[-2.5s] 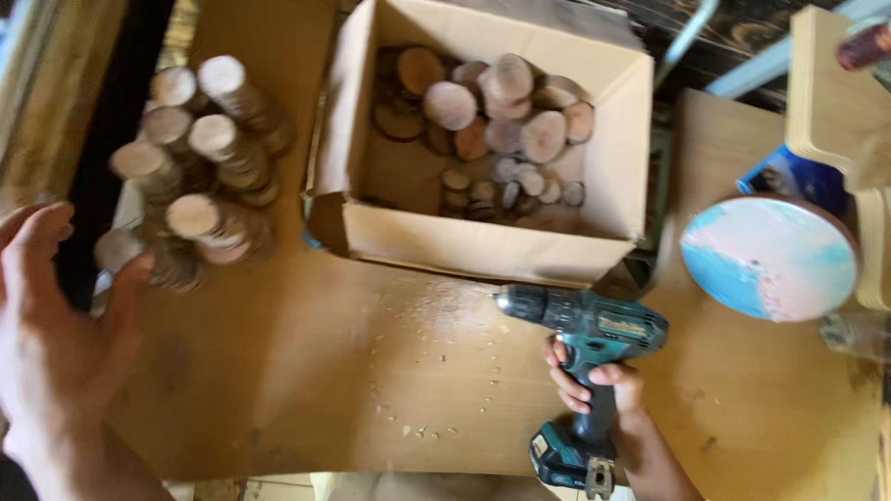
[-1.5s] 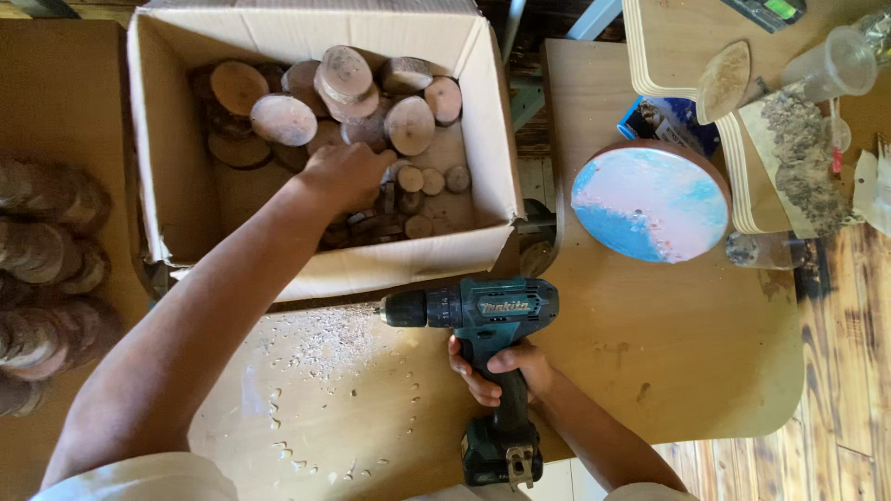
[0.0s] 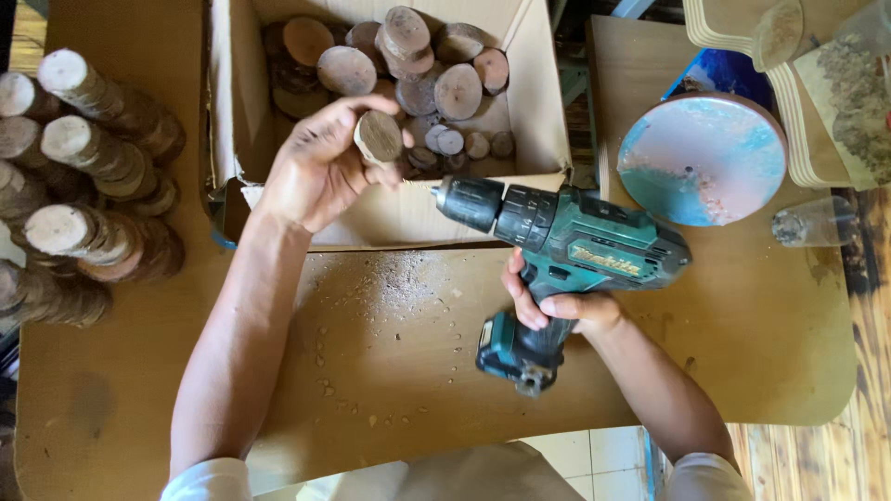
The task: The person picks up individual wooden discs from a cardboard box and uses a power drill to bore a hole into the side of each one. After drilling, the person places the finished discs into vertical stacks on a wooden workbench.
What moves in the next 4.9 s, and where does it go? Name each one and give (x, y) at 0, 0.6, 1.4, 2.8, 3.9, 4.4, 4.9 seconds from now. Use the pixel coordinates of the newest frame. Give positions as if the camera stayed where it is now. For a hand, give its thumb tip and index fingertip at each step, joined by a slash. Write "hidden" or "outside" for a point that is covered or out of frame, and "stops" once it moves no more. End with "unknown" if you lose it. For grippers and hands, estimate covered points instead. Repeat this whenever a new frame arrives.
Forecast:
teal cordless power drill: (578, 250) (587, 241) (597, 263) (603, 265) (565, 223) (565, 216) (561, 223)
brown wooden disc: (379, 136) (385, 161) (395, 177) (387, 181) (378, 170) (386, 182) (404, 191)
left hand: (350, 119)/(392, 103) (364, 167)/(407, 117) (375, 203)/(420, 147) (361, 173)/(412, 157) (384, 205)/(384, 145) (391, 218)/(399, 157) (406, 229)/(415, 164)
right hand: (544, 317)/(510, 269) (543, 298)/(511, 250) (544, 320)/(514, 273) (542, 320)/(515, 273) (544, 276)/(514, 262) (552, 273)/(524, 263) (542, 282)/(513, 269)

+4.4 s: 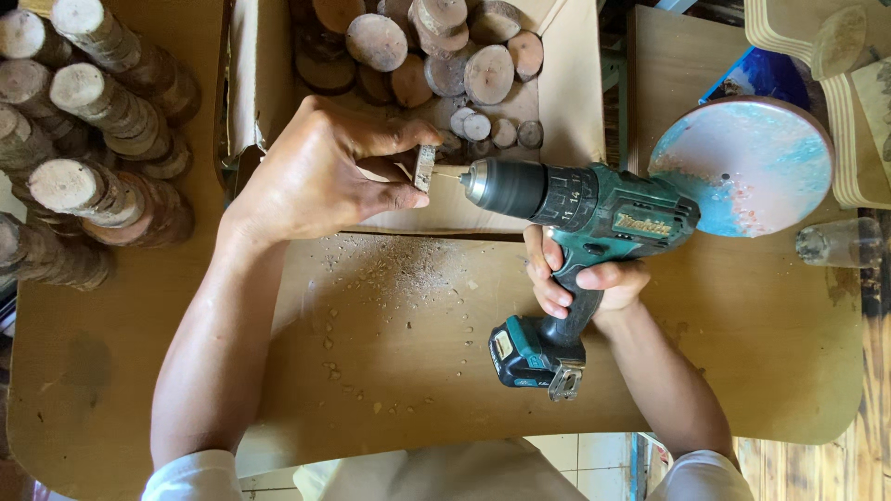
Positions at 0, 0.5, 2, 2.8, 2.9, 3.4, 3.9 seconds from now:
teal cordless power drill: (607, 218) (603, 226) (609, 229) (583, 260) (577, 260) (546, 270) (543, 270)
brown wooden disc: (425, 167) (440, 178) (444, 170) (365, 154) (369, 161) (27, 324) (138, 310)
left hand: (425, 205)/(441, 141) (438, 218)/(455, 149) (439, 203)/(454, 138) (332, 191)/(388, 107) (348, 199)/(391, 128) (89, 337)/(61, 326) (166, 313)/(104, 292)
right hand: (589, 277)/(557, 264) (577, 285)/(545, 269) (581, 291)/(552, 276) (587, 315)/(536, 292) (581, 314)/(527, 294) (559, 315)/(505, 298) (552, 311)/(499, 293)

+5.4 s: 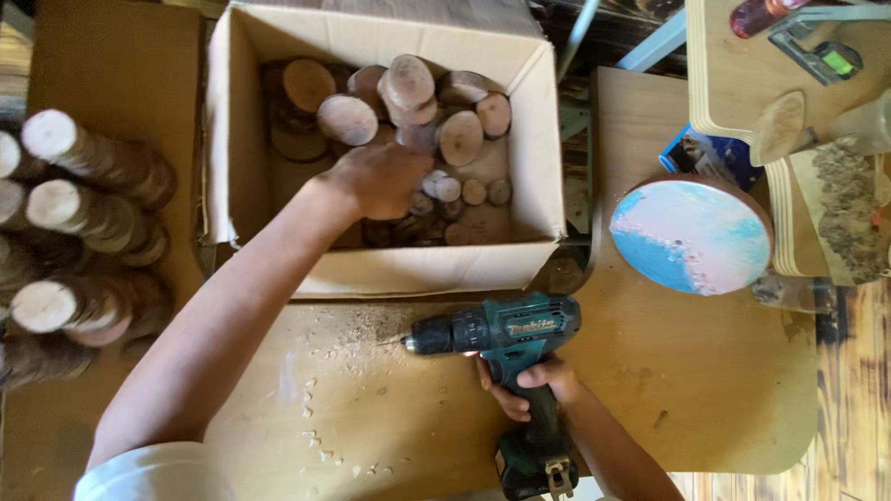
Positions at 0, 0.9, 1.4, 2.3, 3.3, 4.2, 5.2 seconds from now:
teal cordless power drill: (515, 334) (513, 333) (512, 336) (568, 346) (602, 345) (598, 361) (597, 356)
small tan wooden disc: hidden hidden (435, 226) (379, 226) (395, 242) (389, 264) (384, 266)
left hand: (402, 194)/(415, 185) (428, 199)/(421, 191) (441, 244)/(424, 222) (384, 246)/(391, 204) (370, 243)/(391, 214) (361, 286)/(405, 228) (356, 285)/(400, 230)
right hand: (525, 379)/(473, 360) (522, 372)/(478, 376) (521, 383)/(480, 376) (539, 405)/(504, 366) (546, 389)/(525, 326) (541, 405)/(516, 358) (540, 405)/(514, 360)

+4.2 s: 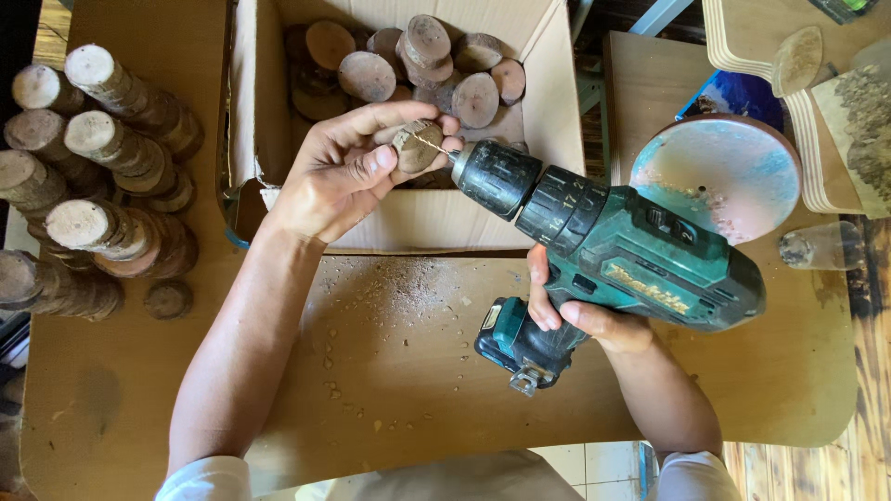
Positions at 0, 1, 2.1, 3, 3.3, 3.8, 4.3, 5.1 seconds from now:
teal cordless power drill: (626, 260) (626, 256) (567, 207) (570, 208) (570, 209) (562, 208) stops
small tan wooden disc: (416, 145) (411, 148) (386, 166) (394, 173) (395, 175) (409, 183) stops
left hand: (390, 160)/(431, 112) (384, 162)/(426, 114) (380, 193)/(393, 146) (387, 198)/(408, 151) (388, 200)/(408, 151) (403, 210)/(424, 159) (393, 209)/(410, 168) (391, 209)/(411, 169)
right hand: (569, 310)/(541, 270) (568, 310)/(539, 273) (556, 256)/(512, 229) (557, 260)/(513, 232) (556, 258)/(511, 234) stops

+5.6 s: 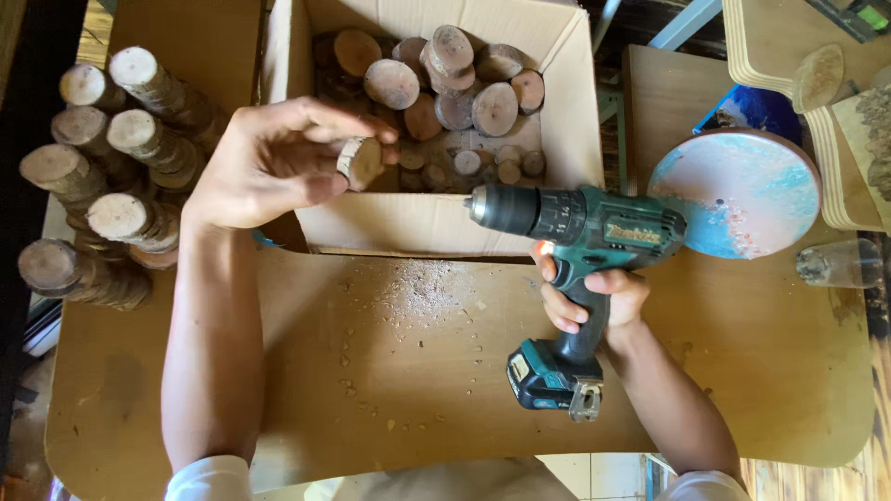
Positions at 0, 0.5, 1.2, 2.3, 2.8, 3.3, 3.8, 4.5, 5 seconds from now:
teal cordless power drill: (601, 234) (566, 271) (548, 279) stops
small tan wooden disc: (361, 163) (390, 194) (192, 346) (184, 295) stops
left hand: (351, 187)/(368, 132) (365, 203)/(402, 142) (207, 359)/(183, 328) (209, 292)/(158, 286) (243, 268)/(229, 234) (503, 170)/(504, 150) (515, 181)/(523, 152) (525, 153)/(512, 152) (542, 103)/(553, 79)
right hand: (597, 283)/(552, 267) (570, 317)/(520, 297) (558, 320)/(513, 309) (550, 316)/(513, 312) (555, 324)/(505, 308) (559, 325)/(517, 315) (553, 328)/(519, 309) (552, 325)/(515, 304) (552, 320)/(498, 305)

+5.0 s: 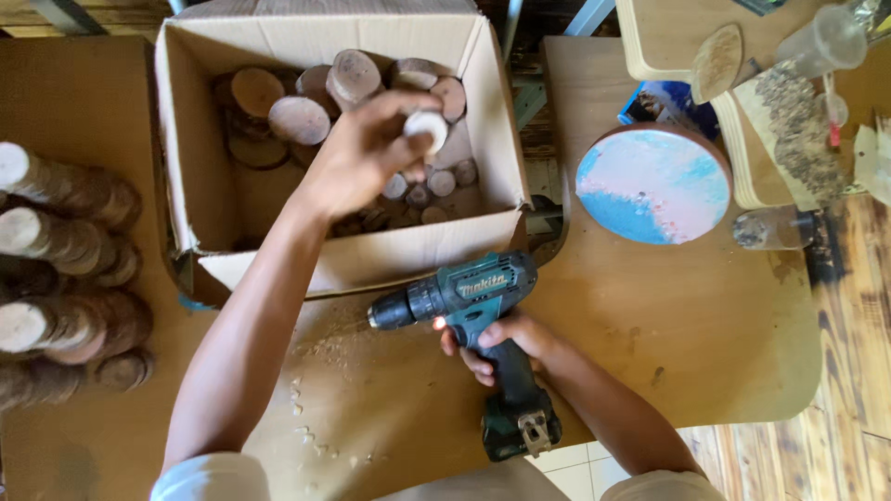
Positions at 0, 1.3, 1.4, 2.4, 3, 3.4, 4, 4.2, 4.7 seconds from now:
teal cordless power drill: (473, 295) (522, 263) (523, 265) (525, 282) (533, 284) (532, 286) (526, 286) (516, 283) (507, 275)
pale wooden disc: (425, 132) (318, 266) (318, 272) (312, 273) (322, 288) (317, 291) (316, 287) (314, 287) (309, 295)
left hand: (428, 139)/(440, 108) (318, 303)/(322, 243) (315, 308)/(321, 246) (315, 305)/(300, 248) (320, 320)/(319, 253) (318, 320)/(316, 260) (321, 318)/(312, 267) (319, 314)/(313, 271) (321, 312)/(314, 281)
right hand: (485, 340)/(436, 328) (501, 332)/(459, 302) (502, 333)/(461, 303) (502, 347)/(460, 318) (507, 350)/(465, 319) (507, 352)/(464, 320) (509, 351)/(467, 325) (504, 346)/(462, 324) (502, 335)/(468, 321)

